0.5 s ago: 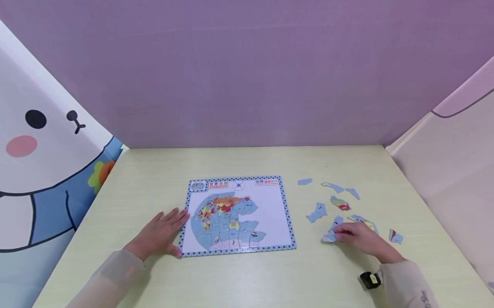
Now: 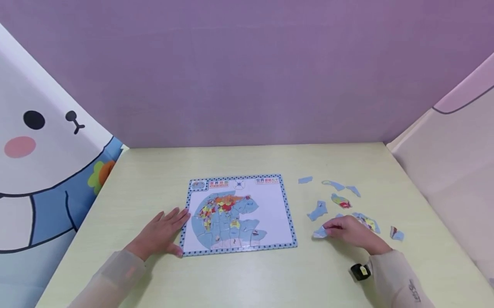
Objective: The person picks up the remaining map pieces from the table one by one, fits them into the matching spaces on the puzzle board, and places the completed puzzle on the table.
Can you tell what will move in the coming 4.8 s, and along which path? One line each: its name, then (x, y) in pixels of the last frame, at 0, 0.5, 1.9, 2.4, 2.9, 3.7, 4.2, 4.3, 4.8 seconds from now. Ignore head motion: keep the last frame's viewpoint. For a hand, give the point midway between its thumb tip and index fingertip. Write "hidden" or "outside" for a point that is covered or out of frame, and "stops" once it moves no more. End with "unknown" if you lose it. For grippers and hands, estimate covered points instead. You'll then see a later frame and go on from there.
small light blue puzzle piece: (320, 233) (311, 232) (294, 229) (288, 228) (285, 228) (276, 233) (270, 236) stops
right hand: (323, 233) (313, 232) (296, 226) (289, 226) (286, 226) (276, 231) (270, 234) stops

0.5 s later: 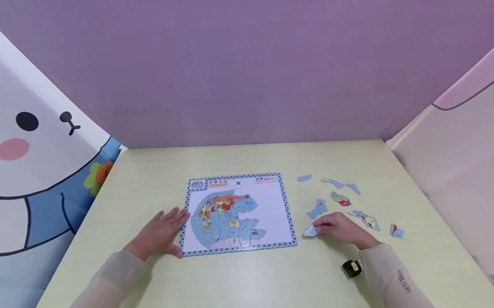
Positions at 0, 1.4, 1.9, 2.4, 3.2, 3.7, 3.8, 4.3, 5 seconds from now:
small light blue puzzle piece: (311, 231) (294, 227) (288, 227) (285, 227) (276, 232) (269, 236) stops
right hand: (312, 231) (296, 225) (289, 225) (285, 225) (275, 230) (270, 233) (269, 233) (267, 236) (267, 238)

